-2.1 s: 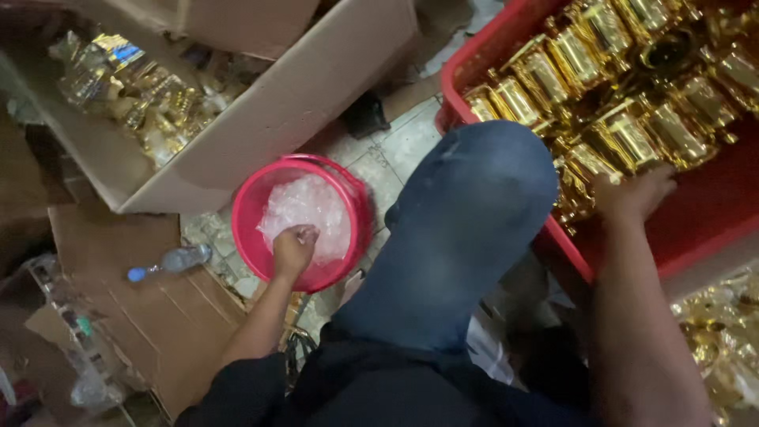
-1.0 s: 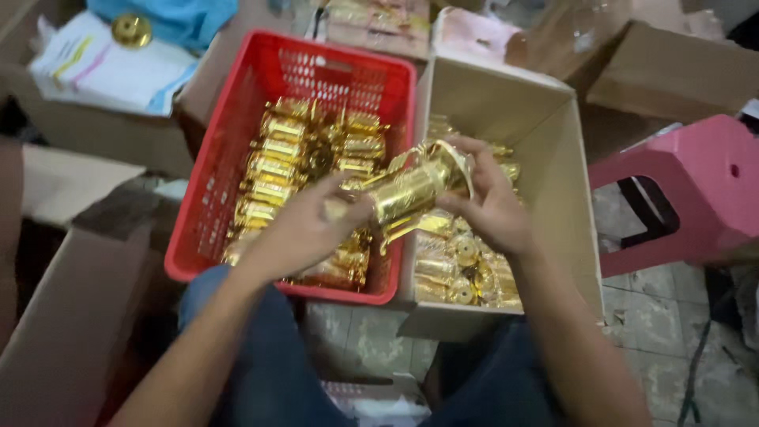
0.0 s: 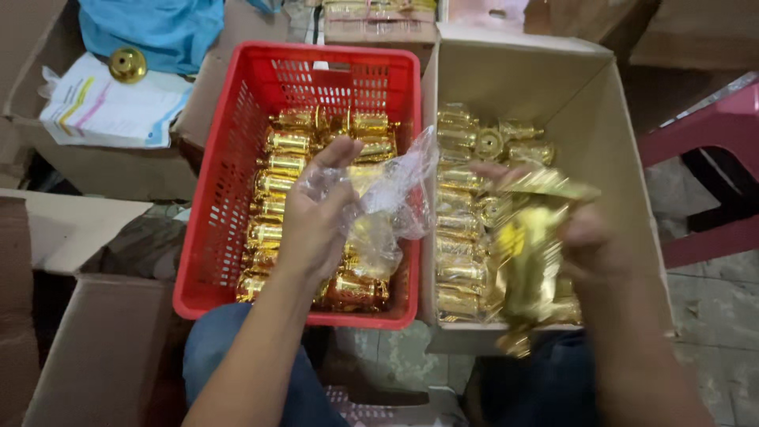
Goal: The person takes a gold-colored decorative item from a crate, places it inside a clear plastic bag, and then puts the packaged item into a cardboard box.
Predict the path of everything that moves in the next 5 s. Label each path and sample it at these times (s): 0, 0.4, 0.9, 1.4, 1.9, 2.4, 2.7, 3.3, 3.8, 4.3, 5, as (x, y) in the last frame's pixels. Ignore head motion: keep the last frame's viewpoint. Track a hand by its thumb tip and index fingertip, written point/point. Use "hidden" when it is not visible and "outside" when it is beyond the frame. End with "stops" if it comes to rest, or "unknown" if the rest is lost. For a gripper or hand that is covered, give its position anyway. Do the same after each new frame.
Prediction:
gold trophy cup: (530, 251) (484, 278) (418, 292) (477, 246) (465, 276) (455, 250) (420, 247) (410, 225) (456, 228) (444, 239) (428, 240)
clear plastic bag: (382, 202) (391, 200) (418, 232) (420, 189) (397, 190) (400, 236) (428, 215) (441, 213) (483, 207) (463, 222) (455, 236)
left hand: (358, 193)/(348, 142) (332, 164)/(323, 139) (421, 220)/(404, 205) (359, 204)/(381, 214) (350, 211)/(373, 183) (370, 264)/(420, 207) (394, 272)/(418, 199) (440, 282)/(472, 213) (419, 239)/(414, 220) (422, 231)/(400, 197) (430, 314)/(428, 200)
right hand: (557, 240)/(501, 191) (496, 269)/(461, 210) (433, 336)/(403, 260) (489, 282)/(468, 220) (482, 313)/(445, 256) (444, 287)/(460, 223) (435, 260)/(407, 223) (441, 258)/(415, 225) (481, 224)/(483, 177) (460, 248)/(464, 195) (437, 278)/(441, 208)

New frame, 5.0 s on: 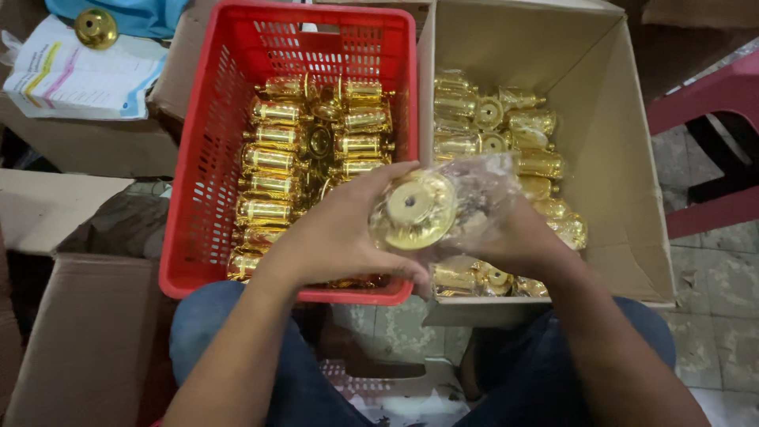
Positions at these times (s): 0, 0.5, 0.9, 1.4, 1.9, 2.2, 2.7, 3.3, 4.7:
gold trophy cup: (425, 211) (394, 190) (421, 185) (407, 175) (407, 196) (404, 219) (401, 204) (413, 238) (418, 241)
clear plastic bag: (453, 206) (419, 183) (443, 149) (407, 137) (407, 165) (407, 182) (406, 178) (428, 209) (420, 224)
left hand: (427, 288)/(424, 167) (396, 231)/(378, 160) (404, 221)/(379, 149) (376, 170)/(356, 117) (362, 153)/(371, 173) (363, 153)/(386, 169) (327, 126)/(348, 132) (401, 191)/(424, 191) (371, 181)/(389, 197)
right hand: (435, 251)/(439, 178) (474, 232)/(467, 178) (522, 173)/(559, 92) (482, 187)/(470, 195) (461, 202)/(453, 156) (459, 189)/(451, 192) (481, 171)/(468, 169) (621, 124)/(569, 129) (444, 182)/(409, 191)

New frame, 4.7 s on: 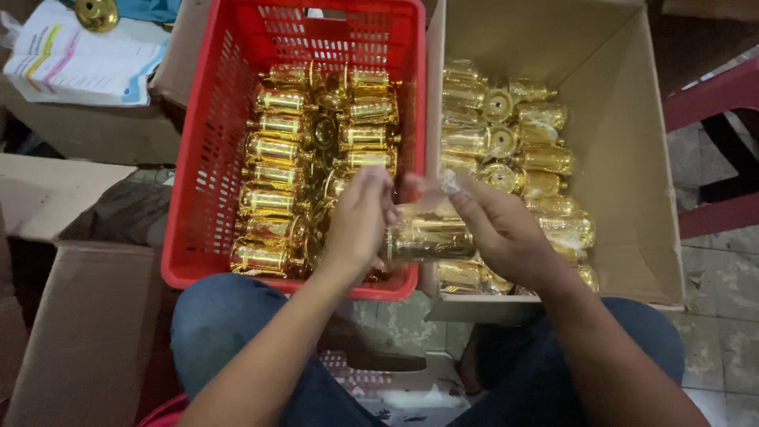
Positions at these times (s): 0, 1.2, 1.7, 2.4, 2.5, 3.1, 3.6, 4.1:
gold trophy cup: (427, 237) (403, 241) (389, 277) (402, 289) (401, 283) (405, 231) (407, 240) (396, 237)
clear plastic bag: (429, 219) (422, 230) (412, 266) (410, 273) (410, 268) (415, 221) (418, 229) (402, 228)
left hand: (380, 174)/(398, 191) (441, 225)/(433, 162) (445, 256)/(401, 250) (454, 269)/(397, 254) (434, 248)/(395, 253) (416, 202)/(398, 208) (431, 203)/(417, 213) (407, 196)/(397, 210)
right hand: (456, 178)/(419, 186) (441, 228)/(408, 202) (429, 251)/(426, 245) (430, 215)/(437, 220) (423, 210)/(428, 217) (424, 207)/(420, 203) (417, 227)/(430, 208) (416, 225)/(418, 214)

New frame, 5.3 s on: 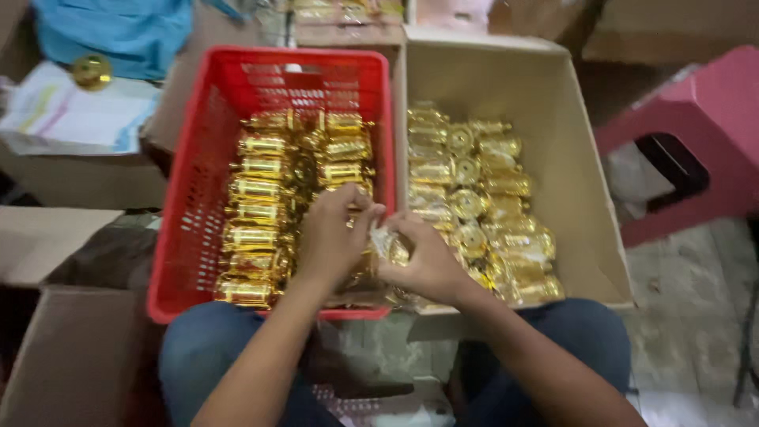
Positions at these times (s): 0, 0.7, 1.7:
gold trophy cup: (382, 259) (376, 272) (392, 273)
clear plastic bag: (384, 249) (381, 262) (398, 262)
left hand: (385, 210)/(368, 214) (377, 239)/(382, 239) (398, 235)/(396, 246)
right hand: (366, 270)/(374, 235) (386, 252)/(409, 220) (411, 259)/(431, 225)

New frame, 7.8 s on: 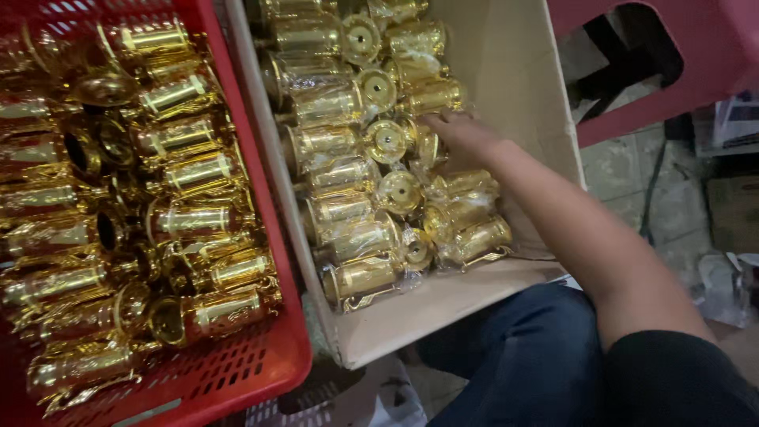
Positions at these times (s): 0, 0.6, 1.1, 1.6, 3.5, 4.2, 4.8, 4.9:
gold trophy cup: (444, 145) (446, 159) (445, 160) (443, 162) (454, 167) stops
clear plastic bag: (444, 145) (446, 159) (445, 160) (443, 162) (454, 167) stops
right hand: (435, 178)/(421, 126) (445, 193)/(412, 126) (452, 186)/(434, 133) (445, 191)/(422, 148) unknown

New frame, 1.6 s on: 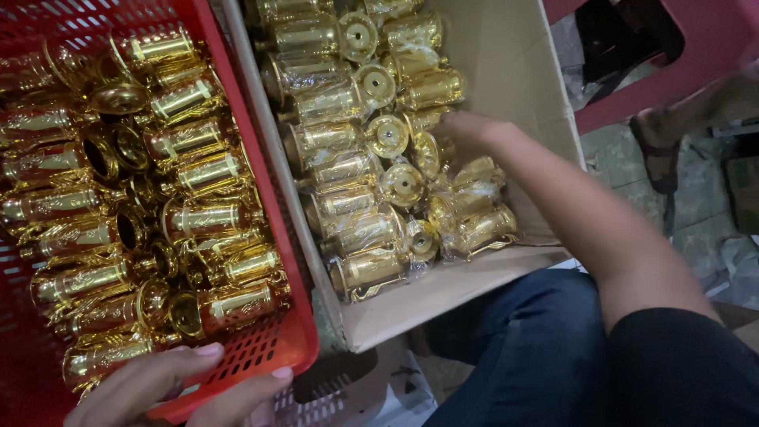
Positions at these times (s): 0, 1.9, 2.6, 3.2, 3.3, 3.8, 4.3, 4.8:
gold trophy cup: (444, 149) (453, 153) (453, 153) (453, 153) (453, 153) (452, 155) (445, 149) (455, 171)
clear plastic bag: (444, 149) (453, 153) (453, 153) (453, 153) (453, 153) (452, 155) (445, 149) (455, 171)
left hand: (265, 403)/(277, 364) (255, 335)/(271, 316) (255, 330)/(280, 314) (259, 346)/(273, 327) (253, 349)/(268, 329) (332, 365)/(295, 343) (305, 335)/(284, 325) (193, 244)/(153, 243)

